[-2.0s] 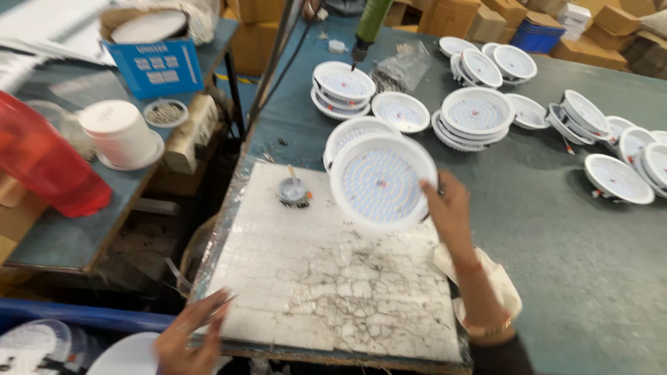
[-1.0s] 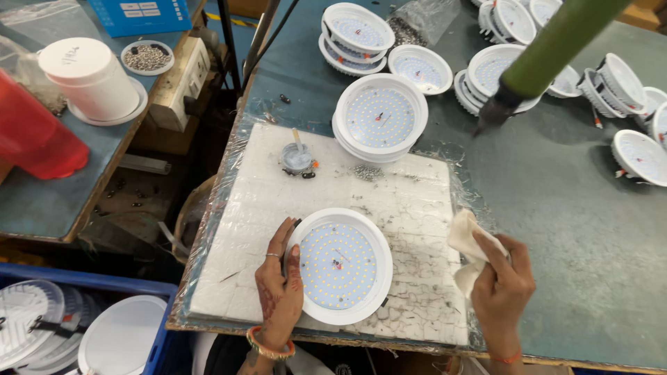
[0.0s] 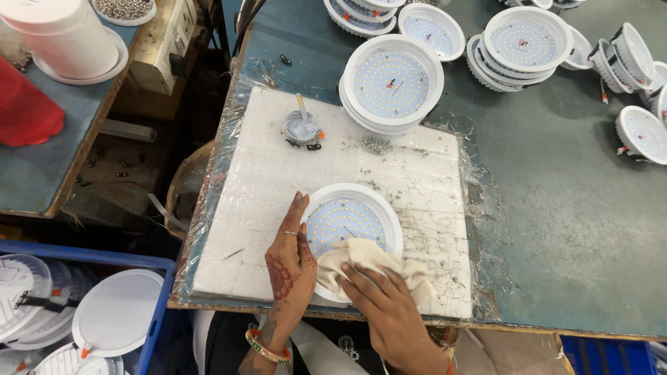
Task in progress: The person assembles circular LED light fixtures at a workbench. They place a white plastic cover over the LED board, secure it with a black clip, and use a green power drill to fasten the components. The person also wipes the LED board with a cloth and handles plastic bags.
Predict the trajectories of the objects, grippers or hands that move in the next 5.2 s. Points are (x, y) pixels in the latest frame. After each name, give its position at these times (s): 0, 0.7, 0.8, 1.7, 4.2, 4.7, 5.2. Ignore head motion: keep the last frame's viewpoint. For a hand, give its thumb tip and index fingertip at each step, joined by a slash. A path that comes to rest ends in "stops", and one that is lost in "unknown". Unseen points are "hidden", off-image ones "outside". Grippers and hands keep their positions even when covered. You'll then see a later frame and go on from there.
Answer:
cream wiping cloth: (370, 269) (380, 265) (379, 262) (347, 198) (497, 241) stops
left hand: (303, 224)/(303, 196) (301, 222)/(302, 193) (302, 219)/(303, 192) (315, 238)/(323, 196) unknown
right hand: (372, 312)/(348, 280) (370, 302)/(351, 271) (372, 300)/(354, 275) (339, 223)/(336, 189) (425, 333)/(424, 308) outside (402, 352)/(405, 337)

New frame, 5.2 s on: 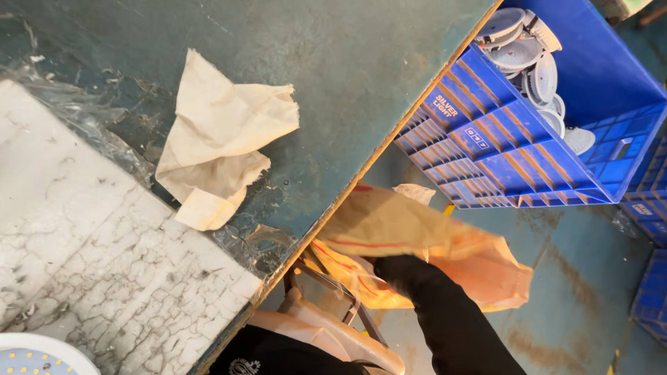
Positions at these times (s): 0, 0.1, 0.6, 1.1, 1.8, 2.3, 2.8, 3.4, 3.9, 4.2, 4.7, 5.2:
yellow woven sack: (417, 250) (413, 245) (404, 240) (395, 238) (392, 238) (389, 233) (385, 234) (383, 231) (371, 237) (367, 259) (370, 252) (383, 244)
clear plastic bag: hidden hidden hidden hidden hidden hidden hidden hidden (390, 248) (393, 156) (194, 92) (194, 92)
stack of white round covers: hidden hidden hidden hidden hidden hidden hidden hidden (393, 245) (385, 159) (217, 78) (217, 78)
left hand: (193, 349)/(156, 332) (210, 335)/(174, 315) (332, 293)/(336, 276) (308, 335)/(311, 320) (302, 334)/(305, 322) (297, 331)/(300, 314) (294, 325)/(296, 317) (293, 323)/(297, 314) (289, 297)/(289, 291) (285, 295)/(284, 287) (288, 295)/(286, 286) (311, 301)/(312, 288)
right hand: (319, 252)/(314, 234) (306, 239)/(299, 223) (300, 229)/(287, 220) (363, 271)/(348, 274) (346, 249)/(337, 243) (342, 247)/(339, 242) (335, 246)/(335, 242) (343, 215)/(331, 210) (418, 226)/(436, 226) (534, 34)/(531, 56) (435, 124)/(462, 81) (447, 186)/(495, 137)

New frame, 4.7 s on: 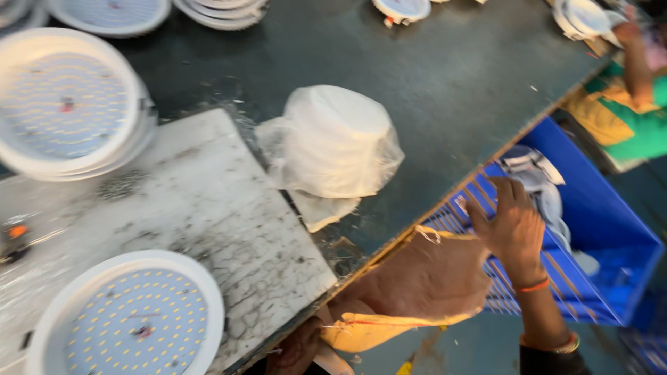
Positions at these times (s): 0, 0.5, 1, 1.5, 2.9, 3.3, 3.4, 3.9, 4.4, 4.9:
yellow woven sack: (412, 290) (417, 291) (434, 309) (431, 325) (419, 337) (419, 325) (418, 320) (405, 303) (404, 293) (389, 302)
left hand: (317, 328)/(317, 319) (335, 341)/(338, 329) (372, 371)/(393, 343) outside/(399, 366) (384, 325)/(359, 318) (381, 326)/(366, 313) (382, 296)/(367, 302) (360, 267)/(350, 276) (332, 300)/(320, 300) (333, 306)/(317, 297)
right hand: (470, 206)/(492, 181) (470, 263)/(512, 228) (479, 260)/(487, 238) (491, 285)/(492, 279) (447, 336)/(447, 356) (447, 328)/(441, 337) (456, 330)/(447, 342) (390, 328)/(391, 352) (458, 331)/(460, 350) (445, 258)/(453, 254)

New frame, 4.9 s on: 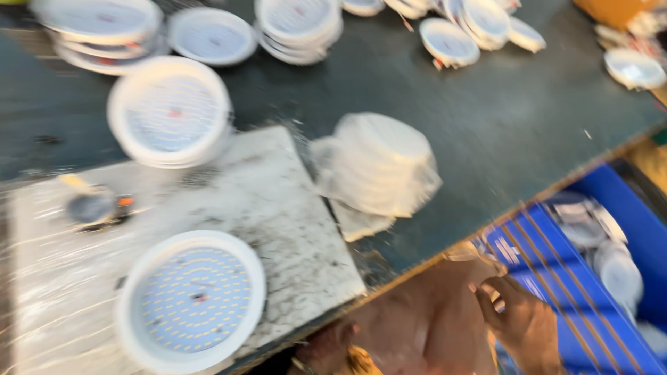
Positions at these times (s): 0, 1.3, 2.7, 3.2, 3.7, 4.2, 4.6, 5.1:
round white LED light fixture: (192, 301) (192, 301) (192, 301) (192, 301) (215, 278) (183, 264) (192, 288) (98, 324)
clear plastic bag: (375, 167) (450, 112) hidden hidden hidden hidden hidden hidden
white round plastic cover: hidden (260, 169) (266, 162) (291, 161) (324, 234) (208, 277) (155, 301) (185, 275)
left hand: (356, 321)/(341, 311) (111, 299)/(124, 263) (109, 331)/(111, 315) (132, 312)/(118, 307) (157, 265)/(153, 265) (188, 297)/(168, 281) (137, 325)/(145, 305) (167, 292)/(154, 285)
right hand: (474, 290)/(484, 288) outside (283, 199)/(263, 131) (309, 210)/(298, 121) (327, 232)/(324, 192) (262, 251)/(252, 227) (254, 231)/(247, 207) (259, 252)/(261, 223)

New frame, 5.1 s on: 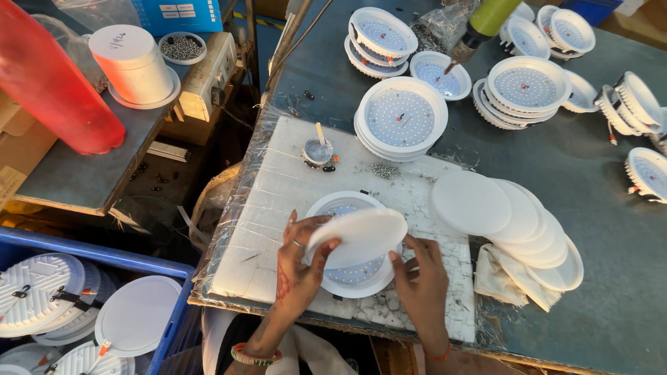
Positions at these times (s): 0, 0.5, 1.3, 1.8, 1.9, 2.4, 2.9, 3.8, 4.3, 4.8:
white round plastic cover: (356, 237) (370, 261) (360, 259) (359, 286) (359, 283) (341, 271) (365, 253) (362, 250) (352, 239) (350, 241)
left hand: (335, 241)/(332, 230) (343, 274)/(363, 259) (322, 278)/(327, 255) (351, 315)/(331, 286) (353, 320)/(330, 288) (281, 288)/(301, 248) (338, 281)/(336, 234) (343, 289)/(330, 214) (327, 285)/(327, 212) (322, 287)/(330, 212)
right hand: (393, 255)/(405, 234) (424, 266)/(395, 236) (418, 257)/(401, 240) (407, 259)/(416, 249) (407, 256)/(417, 245) (391, 265)/(404, 247) (398, 294)/(404, 225) (399, 283)/(403, 233) (380, 280)/(394, 234) (374, 289)/(392, 242)

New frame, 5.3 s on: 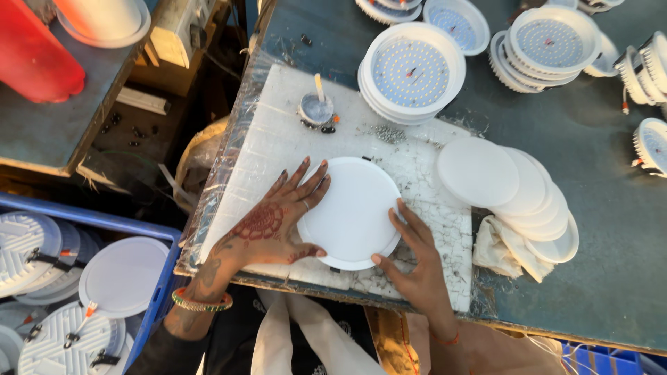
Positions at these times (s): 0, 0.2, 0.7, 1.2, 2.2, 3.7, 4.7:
round white LED light fixture: (349, 215) (352, 215) (351, 215) (366, 216) (390, 235) (370, 260) (379, 263)
white round plastic cover: (350, 210) (353, 211) (351, 211) (366, 217) (390, 247) (374, 283) hidden
left hand: (324, 260)/(330, 177) (346, 225)/(332, 152) (351, 214)/(344, 167) (346, 210)/(328, 178) (392, 257)/(398, 197) (363, 273)/(399, 248) (378, 275)/(401, 266)
right hand: (372, 260)/(388, 213) (386, 245)/(405, 205) (363, 225)/(382, 189) (390, 231)/(420, 199) (405, 248)/(402, 214) (412, 244)/(394, 258) (396, 179)/(394, 173)

